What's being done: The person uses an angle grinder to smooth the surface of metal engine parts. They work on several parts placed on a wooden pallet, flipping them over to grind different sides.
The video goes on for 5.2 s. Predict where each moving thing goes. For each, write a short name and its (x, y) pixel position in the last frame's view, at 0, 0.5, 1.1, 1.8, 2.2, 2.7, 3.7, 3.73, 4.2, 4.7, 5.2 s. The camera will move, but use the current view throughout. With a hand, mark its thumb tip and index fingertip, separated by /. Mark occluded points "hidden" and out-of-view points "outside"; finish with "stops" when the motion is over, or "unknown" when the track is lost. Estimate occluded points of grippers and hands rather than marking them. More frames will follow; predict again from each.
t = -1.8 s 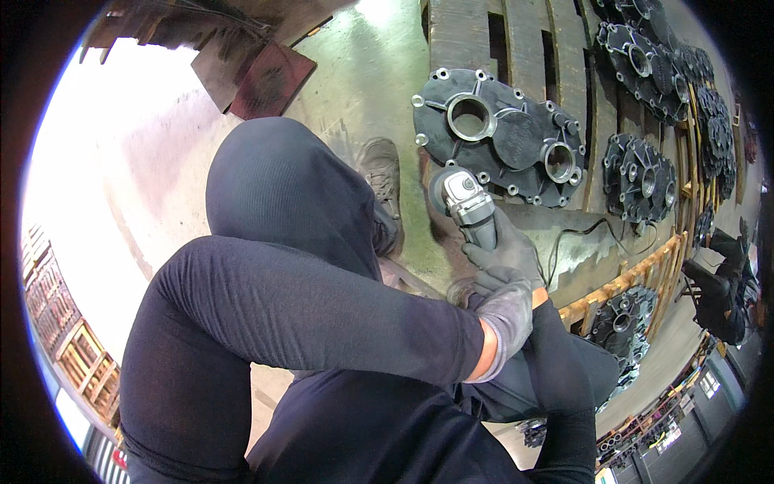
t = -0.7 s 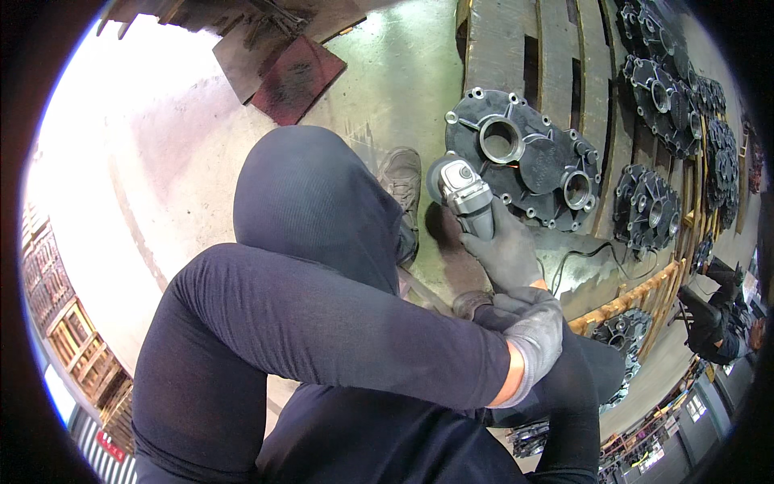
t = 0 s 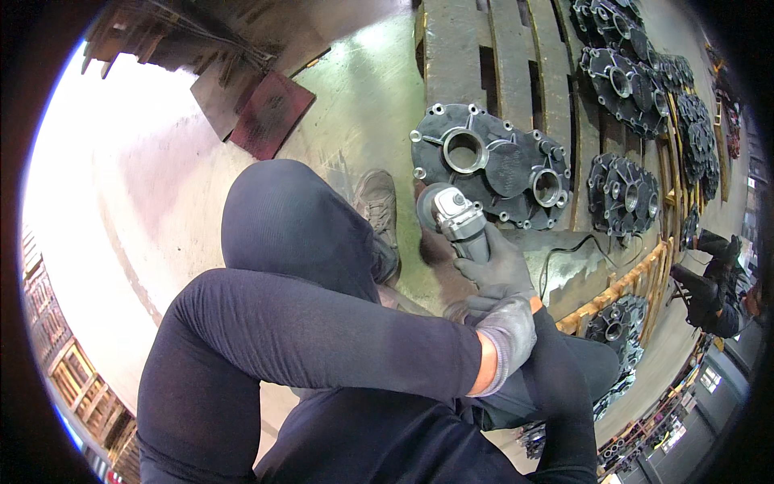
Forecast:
grey angle grinder: (473, 248) (557, 261) (578, 247) (573, 254) (590, 253) (596, 235) (588, 266) (590, 262) (586, 239) (581, 268) (579, 271)
left hand: (488, 341)/(485, 334) (483, 331)/(480, 318) (497, 339)/(492, 327) (498, 336)/(497, 323) (497, 339)/(492, 325) stops
right hand: (459, 261)/(476, 219) (547, 249)/(556, 236) (568, 234)/(584, 228) (565, 254)/(583, 229) (578, 247)/(594, 234) (580, 222)/(589, 212) (581, 251)/(592, 243) (581, 249)/(593, 240) (576, 234)/(589, 220) (572, 265)/(592, 245) (582, 246)/(581, 247)

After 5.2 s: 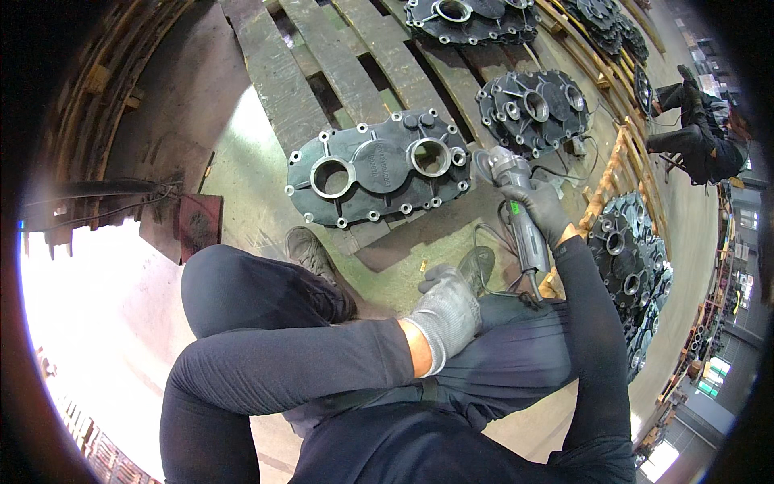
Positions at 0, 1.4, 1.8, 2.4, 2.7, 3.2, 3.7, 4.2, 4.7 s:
grey angle grinder: (521, 215) (498, 192) (482, 171) (482, 200) (513, 194) (486, 177) (493, 213) (501, 206) (498, 213)
left hand: (446, 324)/(439, 319) (454, 318)/(449, 308) (457, 327)/(453, 312) (461, 322)/(457, 310) (456, 322)/(451, 309) (452, 319)/(450, 304) (452, 322)/(447, 310) stops
right hand: (507, 190)/(512, 190) (480, 167)/(483, 175) (454, 156)/(463, 158) (473, 213)/(473, 179) (500, 209)/(505, 170) (459, 163)/(468, 155) (480, 187)/(478, 193) (483, 216)/(494, 174) (490, 225)/(484, 179)

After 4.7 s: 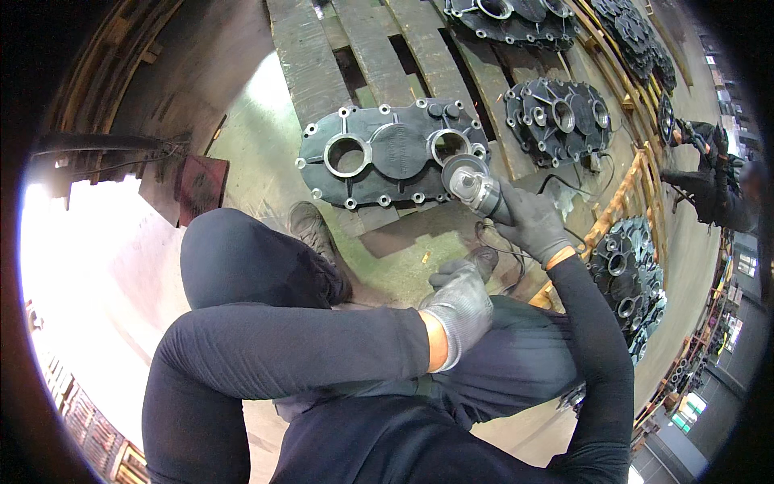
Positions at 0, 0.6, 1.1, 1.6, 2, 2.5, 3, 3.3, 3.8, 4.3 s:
grey angle grinder: (510, 217) (539, 190) (509, 190) (421, 181) (403, 171) (385, 164) (371, 179) (393, 196) (396, 175) (442, 198)
left hand: (452, 319)/(446, 308) (452, 321)/(449, 308) (452, 322)/(453, 305) (450, 316)/(446, 301) (436, 323)/(439, 306) (424, 322)/(425, 308) (410, 318)/(416, 307) (427, 320)/(429, 307) (417, 324)/(416, 310) (440, 321)/(436, 307)
right hand: (501, 227)/(502, 180) (528, 200)/(538, 153) (494, 190)/(506, 159) (394, 165)/(408, 151) (382, 151)/(389, 155) (360, 144)/(370, 145) (340, 178)/(357, 157) (368, 211)/(381, 169) (391, 193)/(375, 143) (433, 215)/(428, 161)

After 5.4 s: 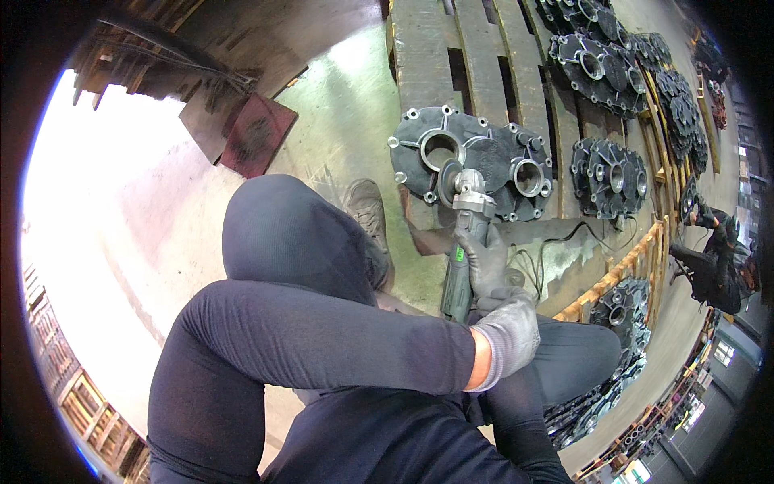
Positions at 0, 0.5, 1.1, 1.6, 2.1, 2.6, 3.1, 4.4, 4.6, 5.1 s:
grey angle grinder: (466, 246) (455, 249) (475, 225) (500, 225) (491, 188) (483, 180) (457, 169) (639, 292) stops
dark oval cast metal gearbox cover: (476, 163) (476, 163) (476, 163) (476, 163) (476, 163) (476, 163) (476, 163) (470, 152) (469, 154) (451, 180)
left hand: (492, 343)/(491, 337) (493, 338)/(494, 329) (496, 331)/(493, 323) (503, 336)/(499, 327) (503, 336)/(500, 325) (495, 336)/(495, 323) (498, 329)/(494, 321) (505, 195)/(526, 178) (500, 195)/(521, 179) (473, 230)/(494, 217)
right hand: (457, 231)/(467, 223) (447, 236)/(452, 229) (461, 234)/(484, 188) (485, 235)/(506, 196) (491, 158)/(480, 164) (482, 153)/(474, 160) (457, 141)/(449, 147) (667, 280)/(648, 260) stops

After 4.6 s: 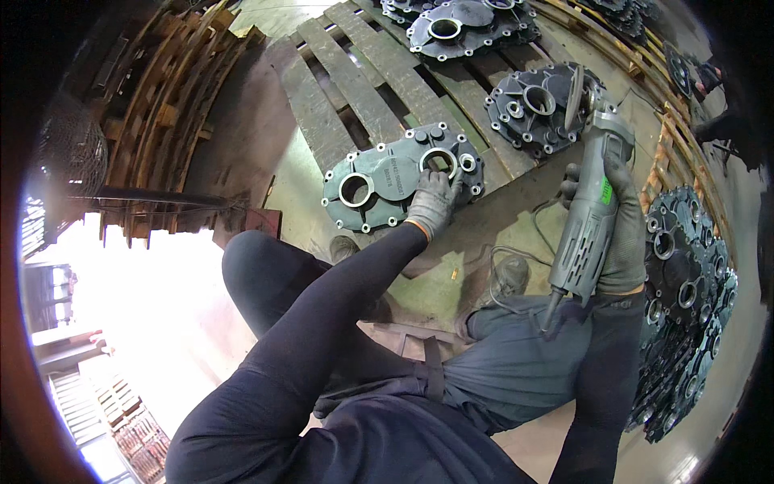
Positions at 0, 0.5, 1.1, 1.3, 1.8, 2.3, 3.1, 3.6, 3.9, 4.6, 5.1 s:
grey angle grinder: (593, 200) (584, 197) (581, 191) (585, 191) (581, 184) (566, 177) (530, 173) (534, 176) (550, 179) (552, 186) (538, 185)
dark oval cast metal gearbox cover: (399, 175) (395, 205) (420, 175) (409, 149) (404, 127) (400, 124) (401, 133) (402, 130) (404, 146) (406, 184) (403, 181)
left hand: (442, 193)/(455, 168) (434, 237)/(450, 215) (441, 187)/(474, 159) (441, 134)/(448, 127) (420, 83)/(415, 76) (420, 143)/(410, 134) (419, 86)/(415, 87) (435, 79)/(422, 81) (413, 137)/(426, 111) (413, 202)/(425, 183) (414, 196)/(410, 170)
right hand: (610, 157)/(586, 153) (606, 155)/(577, 150) (599, 148)/(573, 149) (602, 146)/(575, 148) (592, 134)/(568, 140) (578, 130)/(555, 143) (537, 136)/(523, 147) (539, 137)/(524, 150) (554, 140)/(540, 148) (553, 145)/(542, 146) (541, 146)/(531, 147)

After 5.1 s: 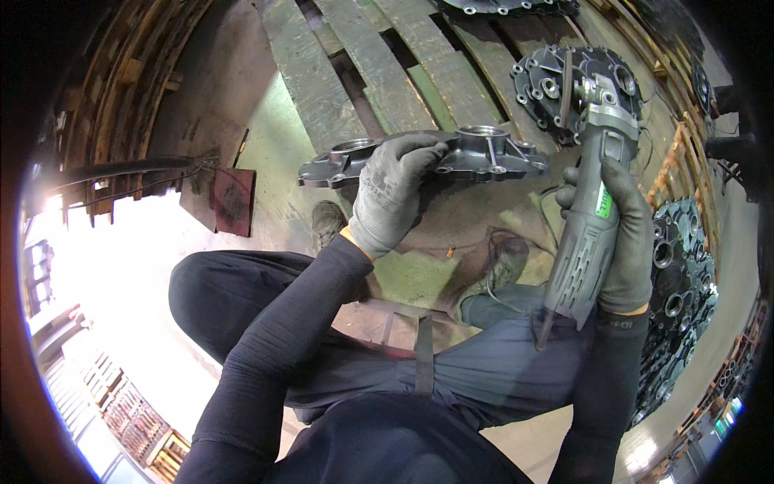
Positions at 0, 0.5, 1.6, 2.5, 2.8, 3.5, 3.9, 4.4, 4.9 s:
grey angle grinder: (595, 208) (586, 207) (596, 193) (599, 198) (601, 213) (566, 224) (520, 239) (491, 245) (489, 238)
dark oval cast metal gearbox cover: (423, 161) (421, 161) (402, 87) (414, 104) (408, 131) stops
left hand: (430, 177)/(435, 150) (432, 184)/(451, 165) (393, 69)/(392, 53) (420, 106)/(433, 95) (414, 146)/(429, 127) (446, 201)/(459, 170) (444, 242)/(445, 229) (456, 290)/(452, 289) (459, 284)/(455, 281)
right hand: (613, 168)/(591, 157) (606, 161)/(580, 159) (611, 156)/(588, 153) (614, 166)/(587, 161) (620, 170)/(595, 166) (572, 188)/(564, 185) (503, 228)/(516, 209) (470, 247)/(491, 221) (468, 240)/(488, 214)

